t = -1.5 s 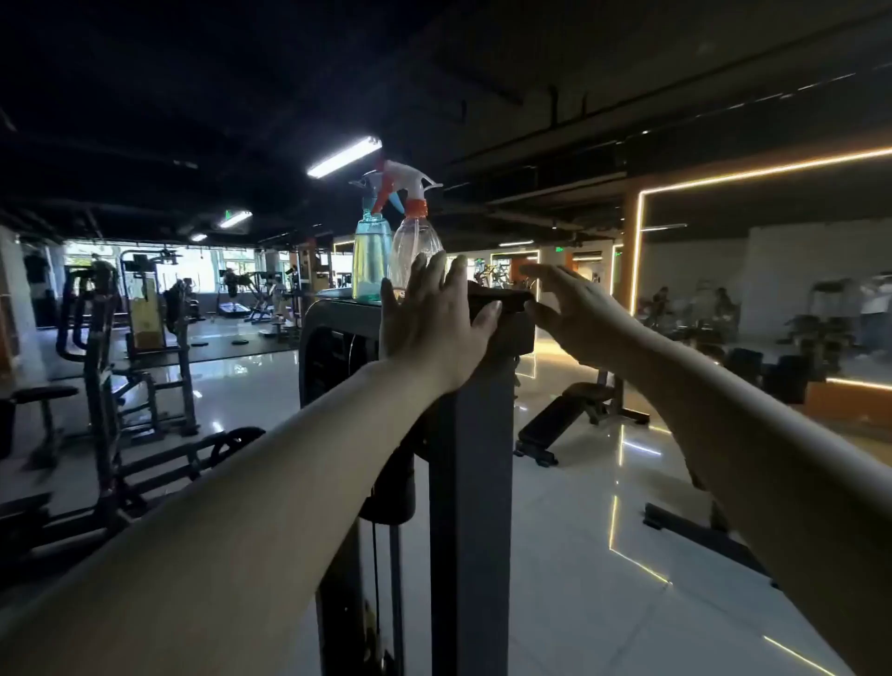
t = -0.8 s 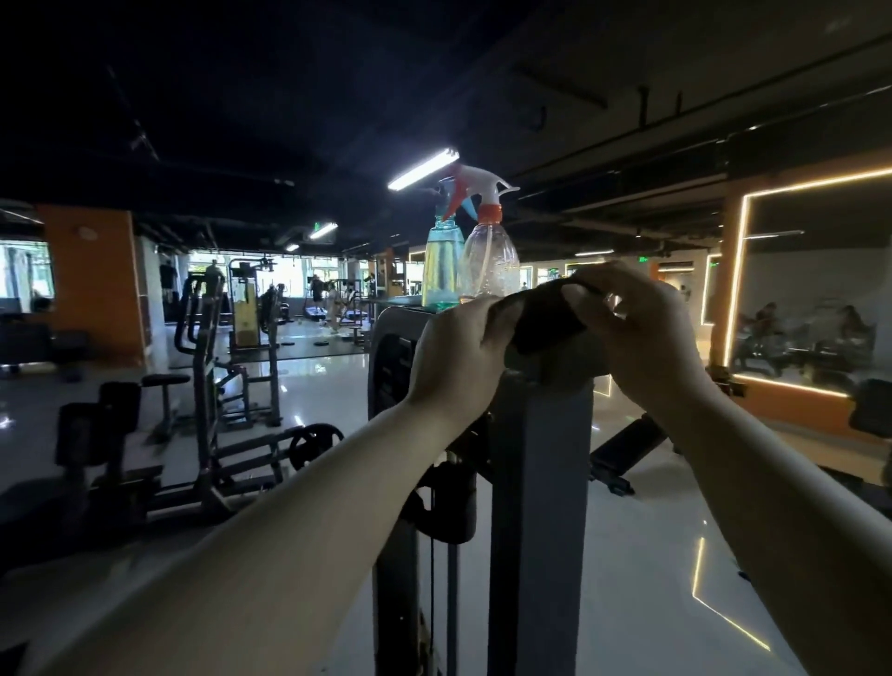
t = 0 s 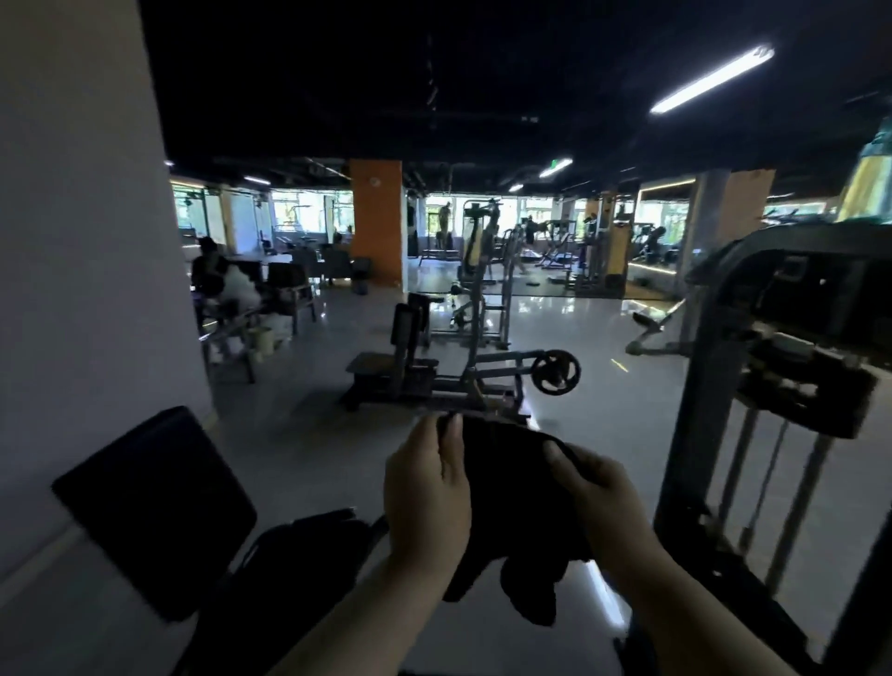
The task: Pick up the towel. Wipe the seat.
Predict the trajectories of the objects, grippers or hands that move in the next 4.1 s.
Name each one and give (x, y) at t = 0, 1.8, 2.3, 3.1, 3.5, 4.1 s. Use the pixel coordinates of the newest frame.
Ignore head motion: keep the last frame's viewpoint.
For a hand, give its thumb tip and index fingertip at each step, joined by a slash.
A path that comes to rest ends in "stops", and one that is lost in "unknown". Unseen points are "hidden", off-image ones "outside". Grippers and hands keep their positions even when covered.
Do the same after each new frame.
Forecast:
dark brown towel: (513, 502) hidden hidden (312, 573) (320, 562) (343, 514)

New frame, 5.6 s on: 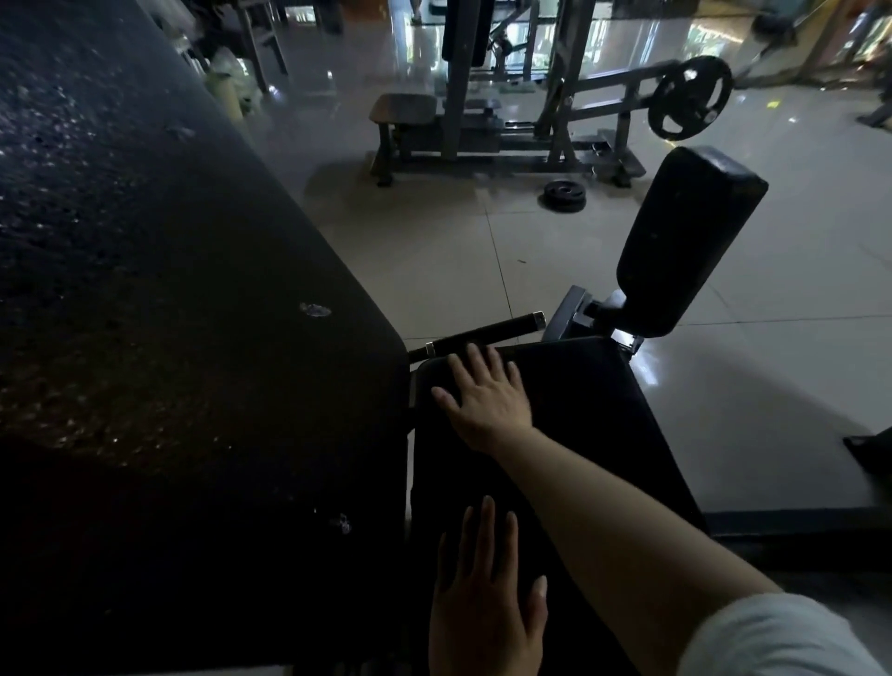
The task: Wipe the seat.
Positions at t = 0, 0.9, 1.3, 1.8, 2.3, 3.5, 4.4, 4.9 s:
dark brown towel: (485, 383) (517, 386) (461, 401) (572, 385) (634, 398) (631, 419) (636, 442) (618, 510)
left hand: (542, 594)/(509, 532) (537, 571)/(508, 523) (531, 604)/(507, 559) (535, 564)/(501, 536) (530, 562)/(505, 536) (536, 598)/(507, 518) (527, 595)/(508, 549) (525, 604)/(502, 519)
right hand: (433, 388)/(451, 352) (491, 389)/(484, 355) (435, 405)/(433, 382) (548, 389)/(546, 354) (603, 390)/(605, 357) (613, 419)/(609, 381) (628, 444)/(613, 402) (605, 521)/(590, 470)

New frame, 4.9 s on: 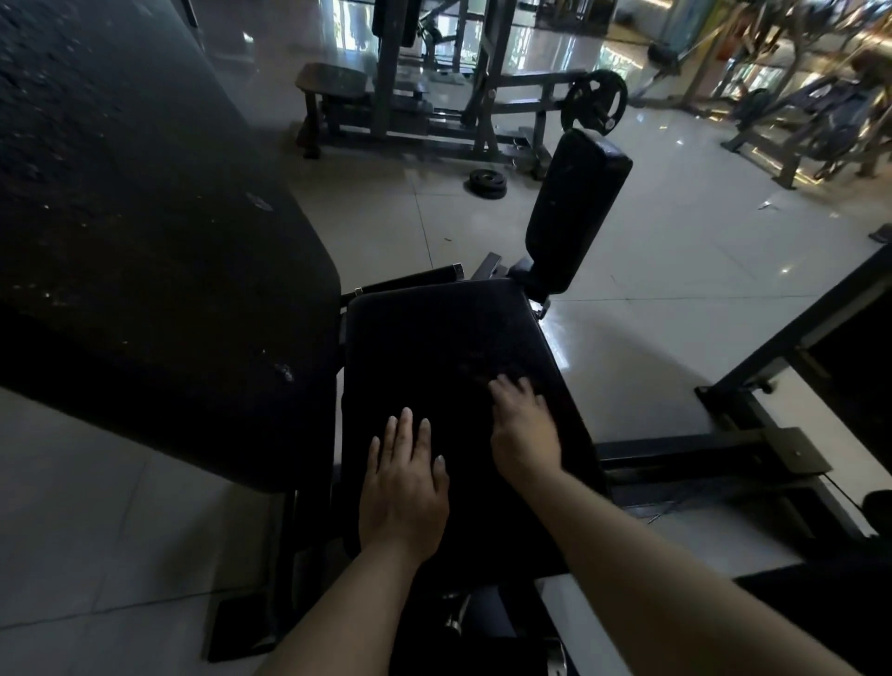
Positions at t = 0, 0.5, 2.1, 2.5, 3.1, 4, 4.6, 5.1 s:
dark brown towel: (513, 397) (479, 439) hidden hidden hidden (404, 349) (376, 360) (446, 358)
right hand: (502, 405)/(493, 371) (478, 453)/(474, 412) unknown

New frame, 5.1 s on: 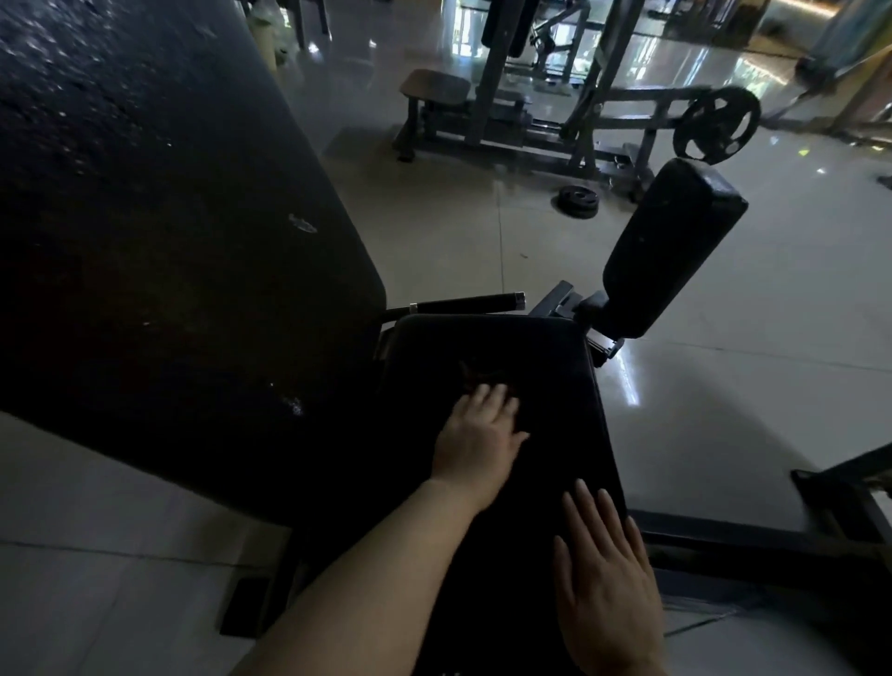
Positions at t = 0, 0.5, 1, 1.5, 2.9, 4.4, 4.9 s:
dark brown towel: (484, 401) (504, 436) (487, 495) (475, 516) (386, 538) (434, 491) (505, 483)
left hand: (518, 426)/(509, 390) (539, 496)/(533, 480) (533, 586)/(530, 543) (525, 598)/(518, 561) (430, 581)/(421, 544) (445, 477)/(447, 461) unknown
right hand: (560, 524)/(561, 495) (557, 528)/(575, 490) (563, 526)/(579, 495) (561, 527)/(580, 494) (562, 531)/(582, 494) (537, 534)/(555, 486) unknown

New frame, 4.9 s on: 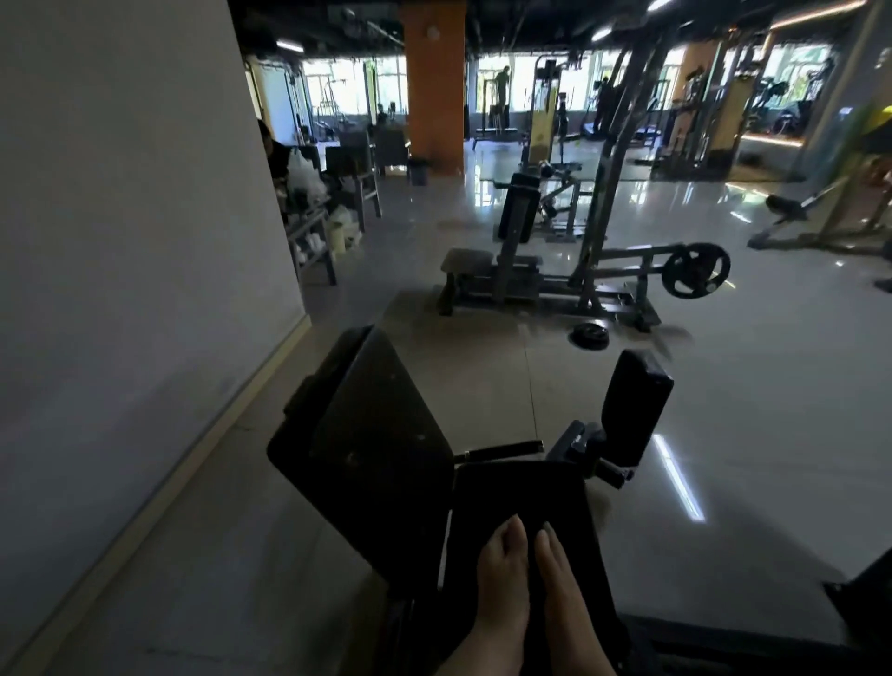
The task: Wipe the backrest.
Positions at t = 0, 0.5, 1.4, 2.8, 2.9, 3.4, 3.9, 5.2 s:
dark brown towel: (520, 558) (567, 520) (457, 444) (403, 361) (409, 368) (445, 434) (410, 381) (435, 445)

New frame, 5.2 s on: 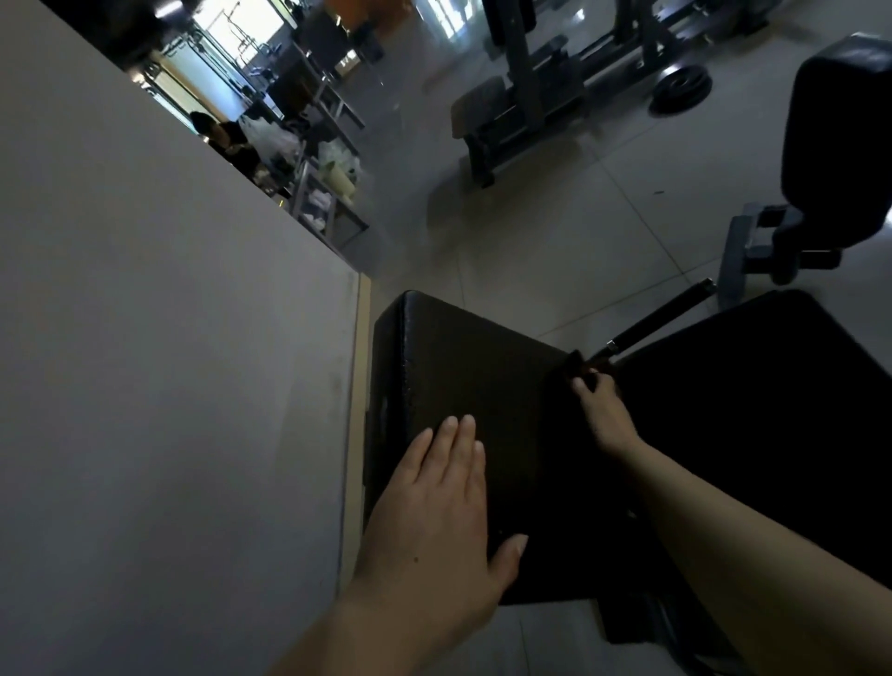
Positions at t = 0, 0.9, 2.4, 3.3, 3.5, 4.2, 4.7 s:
dark brown towel: (577, 387) (441, 330) (548, 442) (652, 481) (582, 473) (620, 462) (560, 455)
left hand: (533, 527)/(490, 424) (533, 511)/(482, 419) (494, 507)/(448, 447) (489, 500)/(454, 452) (489, 503)/(452, 456) (489, 503)/(451, 459) (526, 500)/(485, 449)
right hand: (573, 377)/(588, 368) (447, 345)/(438, 312) (559, 485)/(562, 426) (644, 501)/(647, 473) (584, 530)/(566, 471) (610, 487)/(608, 452) (557, 513)/(548, 455)

